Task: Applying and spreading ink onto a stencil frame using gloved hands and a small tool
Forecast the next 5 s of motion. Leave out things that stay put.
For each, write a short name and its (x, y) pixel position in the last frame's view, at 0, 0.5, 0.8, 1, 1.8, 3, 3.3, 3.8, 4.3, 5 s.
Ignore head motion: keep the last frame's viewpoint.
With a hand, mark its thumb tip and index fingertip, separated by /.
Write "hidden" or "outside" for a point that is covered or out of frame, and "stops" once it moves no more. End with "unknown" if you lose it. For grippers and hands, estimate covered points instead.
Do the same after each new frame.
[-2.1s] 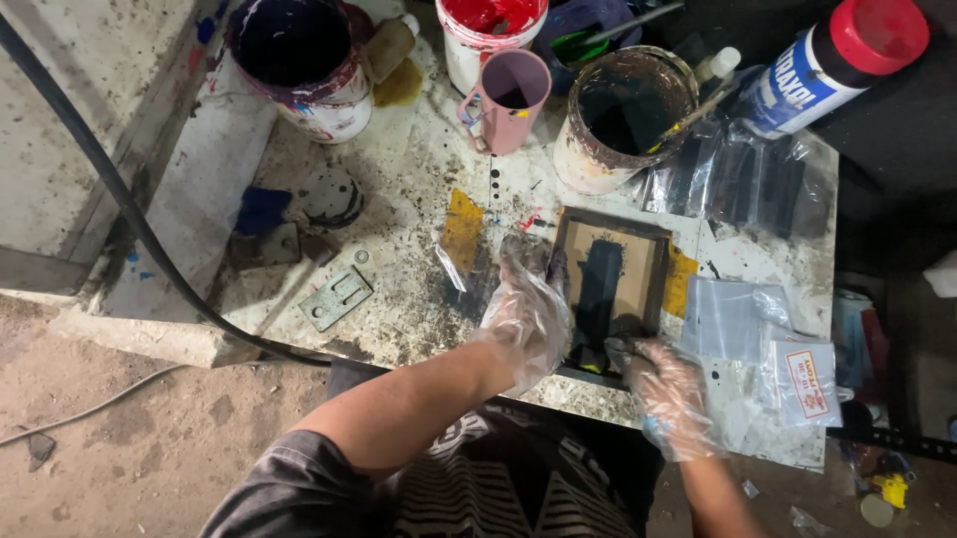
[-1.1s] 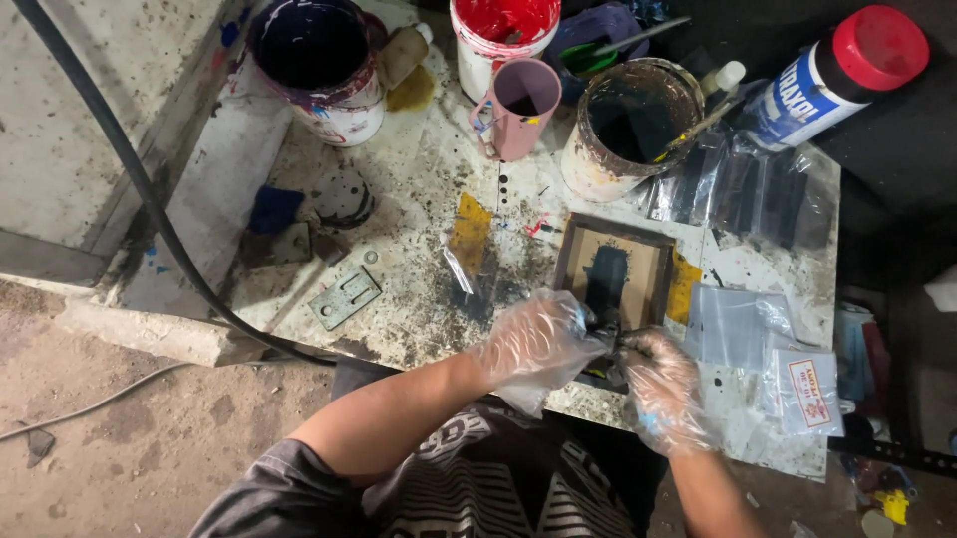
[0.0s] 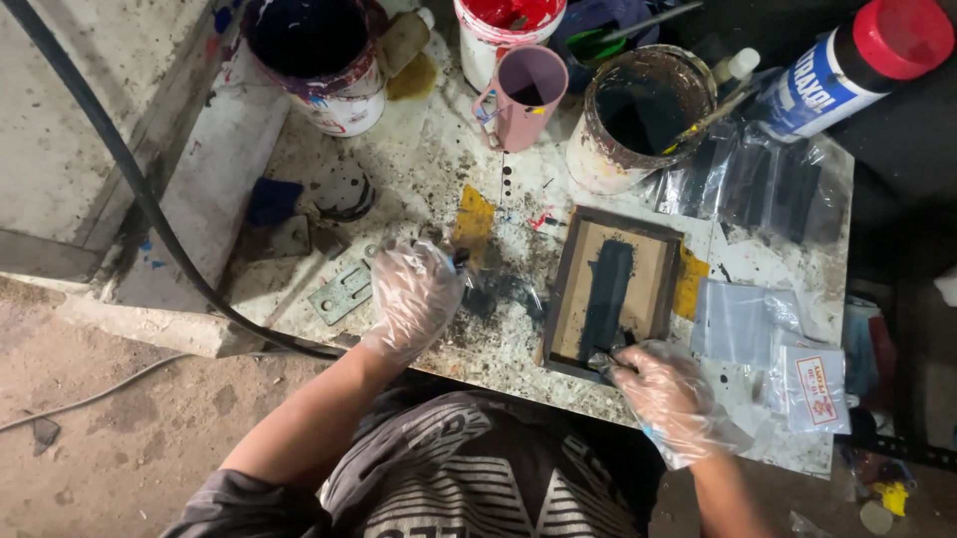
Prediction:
small yellow-edged squeegee: (330, 242) (330, 242) hidden hidden hidden (434, 261) (518, 280) hidden hidden hidden
small dark scrap: (459, 257) (463, 260) (419, 235) (409, 233) hidden (400, 240) stops
left hand: (452, 246)/(441, 226) (460, 250)/(440, 233) (424, 243)/(382, 227) (390, 246)/(370, 223) (314, 242)/(300, 253) (444, 285)/(450, 283) (508, 307)/(511, 308) (499, 318)/(533, 318) (608, 357)/(583, 336) (610, 322)/(599, 312)
right hand: (618, 365)/(621, 357) (668, 389)/(655, 340) (629, 374)/(628, 359) (631, 370)/(631, 358) (648, 370)/(651, 356) (585, 356)/(577, 330) (541, 303)/(541, 287) (655, 349)/(660, 331) (665, 360)/(671, 348) (665, 341)/(671, 330)

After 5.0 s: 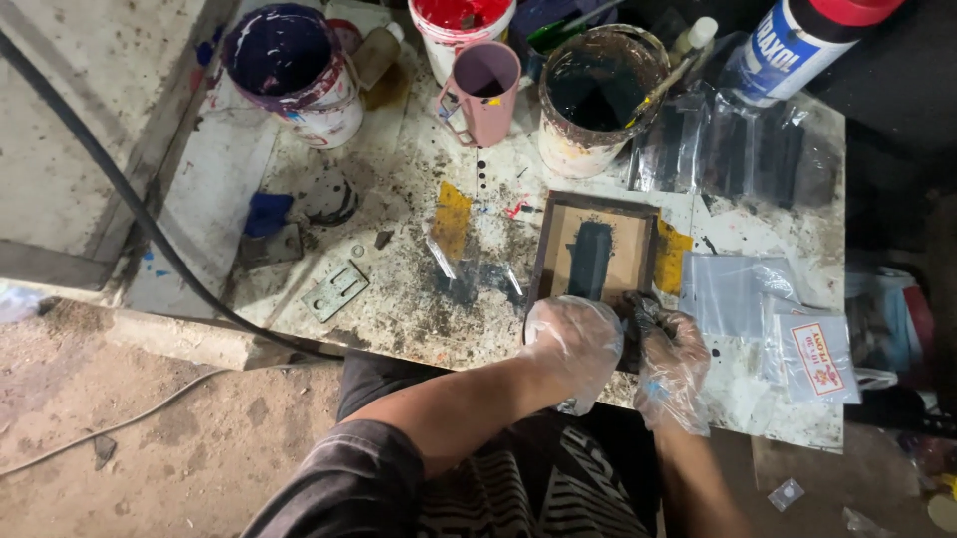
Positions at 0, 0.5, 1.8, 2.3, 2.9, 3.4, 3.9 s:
small ink-covered squeegee: hidden hidden (578, 326) (561, 305) (541, 280) (427, 213) (408, 200)
small yellow-edged squeegee: hidden hidden (538, 291) (556, 293) (490, 297) (375, 316) (400, 309)
left hand: (590, 303)/(578, 293) (582, 318)/(582, 339) (517, 292)/(550, 283) (571, 301)/(561, 313) (488, 296)/(486, 290) (414, 319)/(404, 316) (399, 298)/(423, 285)
right hand: (642, 316)/(648, 305) (654, 322)/(661, 313) (586, 331)/(600, 316) (587, 333)/(609, 319) (547, 296)/(557, 279) (437, 225)/(437, 216) (412, 237)/(421, 206)

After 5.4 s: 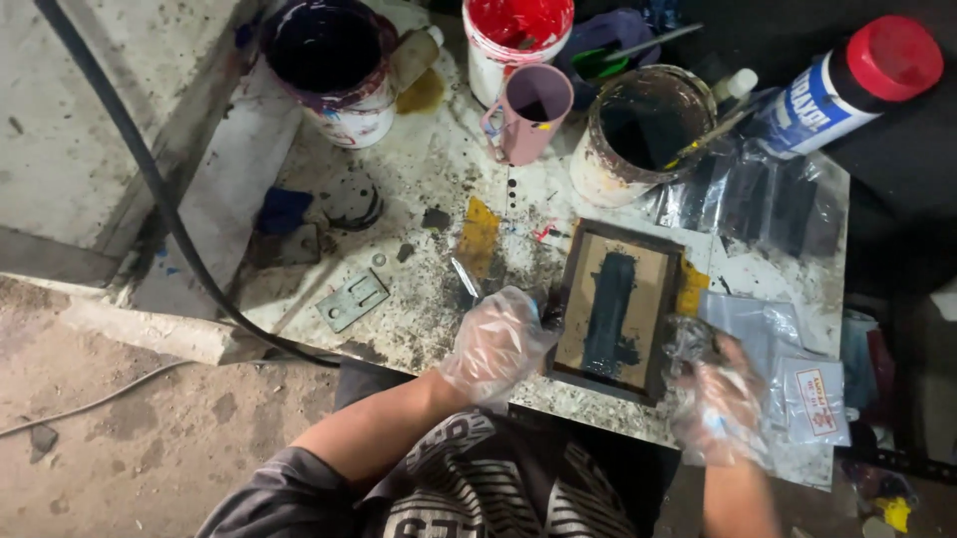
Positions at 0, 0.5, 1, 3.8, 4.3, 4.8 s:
small yellow-edged squeegee: hidden (571, 296) (564, 284) (532, 284) (534, 301) (527, 301)
left hand: (496, 325)/(516, 311) (486, 331)/(560, 287) (572, 300)/(576, 294) (507, 292)/(560, 300) (519, 312)/(533, 307) (538, 317)/(512, 341)
right hand: (728, 356)/(707, 331) (713, 394)/(728, 368) (802, 383)/(792, 345) (706, 411)/(668, 341) (630, 364)/(618, 350) (627, 371)/(608, 353)

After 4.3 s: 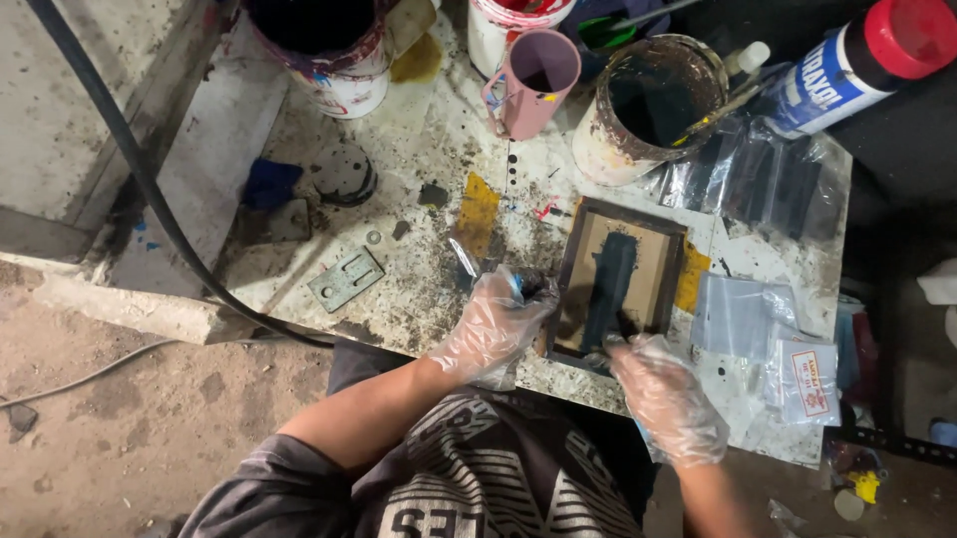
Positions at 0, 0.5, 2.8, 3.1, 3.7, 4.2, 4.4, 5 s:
wooden stencil frame: (615, 287) (615, 287) (615, 287) (615, 287) (615, 287) (618, 295) (623, 296) (659, 290)
small yellow-edged squeegee: (532, 285) (526, 287) (603, 346) (548, 344) stops
left hand: (520, 299)/(535, 295) (542, 305)/(515, 331) (512, 403)/(558, 329) (498, 383)/(548, 308) (456, 259)/(472, 219) (470, 298)/(481, 243) stops
right hand: (635, 355)/(625, 342) (633, 362)/(615, 344) (737, 430)/(662, 346) (703, 383)/(687, 345) (651, 355)/(670, 351) (650, 356)/(670, 354) (660, 363)/(663, 363) (690, 361)/(693, 367)

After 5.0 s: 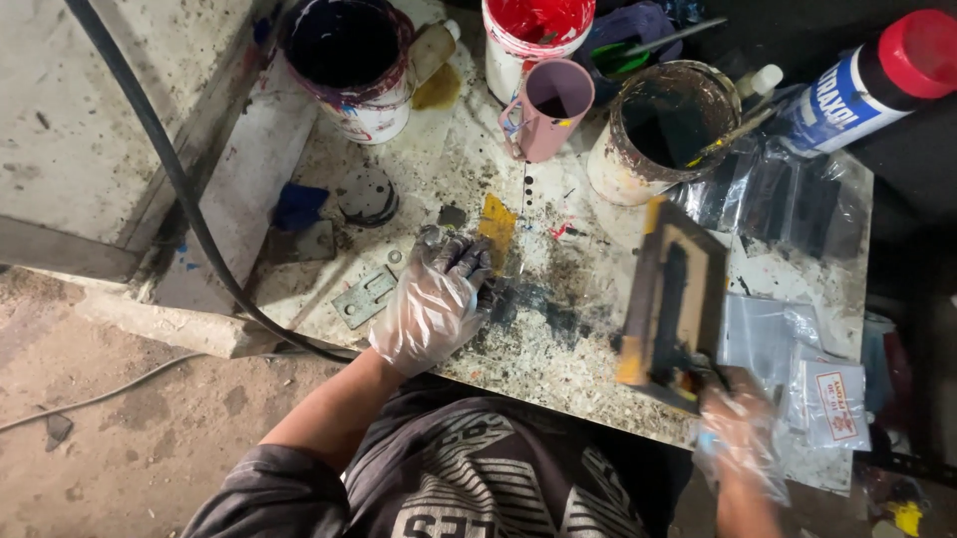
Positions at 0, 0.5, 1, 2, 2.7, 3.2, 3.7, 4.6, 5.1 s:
wooden stencil frame: (674, 303) (677, 299) (580, 289) (577, 284) (575, 285) (573, 286) (570, 288) (573, 280) (573, 280)
small yellow-edged squeegee: (683, 387) (683, 387) (683, 387) (683, 387) (683, 387) (683, 387) (683, 387) (683, 387) (558, 341)
left hand: (484, 313)/(492, 259) (482, 313)/(491, 258) (418, 258)/(469, 239) (425, 244)/(489, 243) (423, 244)/(480, 251) (424, 264)/(462, 238) (419, 226)/(484, 223) (481, 322)/(468, 279) (470, 319)/(454, 319)
right hand: (708, 376)/(712, 382) (713, 371)/(713, 384) (621, 384)/(618, 372) (628, 339)/(601, 345) (638, 338)/(598, 338) (621, 338)/(606, 339) (600, 345)/(607, 358) (616, 339)/(624, 339) (662, 416)/(584, 336)

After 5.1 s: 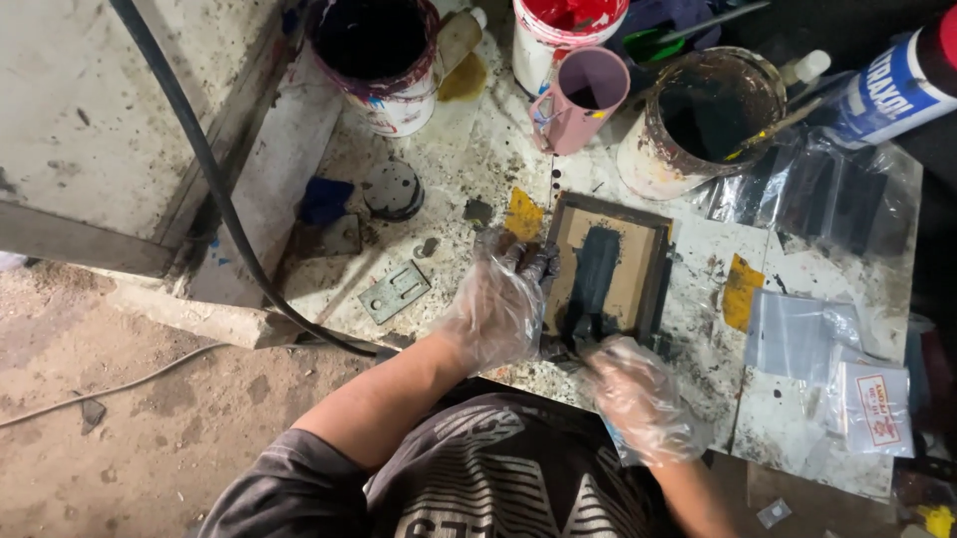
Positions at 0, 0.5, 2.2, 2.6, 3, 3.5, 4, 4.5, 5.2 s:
small yellow-edged squeegee: (586, 344) (580, 335) (610, 234) (608, 251) (592, 297) (588, 334) (614, 301) (623, 299) (640, 286)
left hand: (498, 322)/(482, 322) (492, 320)/(481, 313) (526, 317)/(534, 291) (503, 303)/(479, 306) (498, 294)/(483, 292) (515, 319)/(501, 322) (510, 320)/(506, 317) stops
right hand: (707, 433)/(623, 346) (649, 384)/(628, 333) (624, 246)/(648, 248) (667, 261)/(671, 257) (633, 296)/(670, 317) (635, 356)/(614, 334) (620, 296)/(638, 295) (634, 288)/(647, 287) (649, 303)/(661, 285)

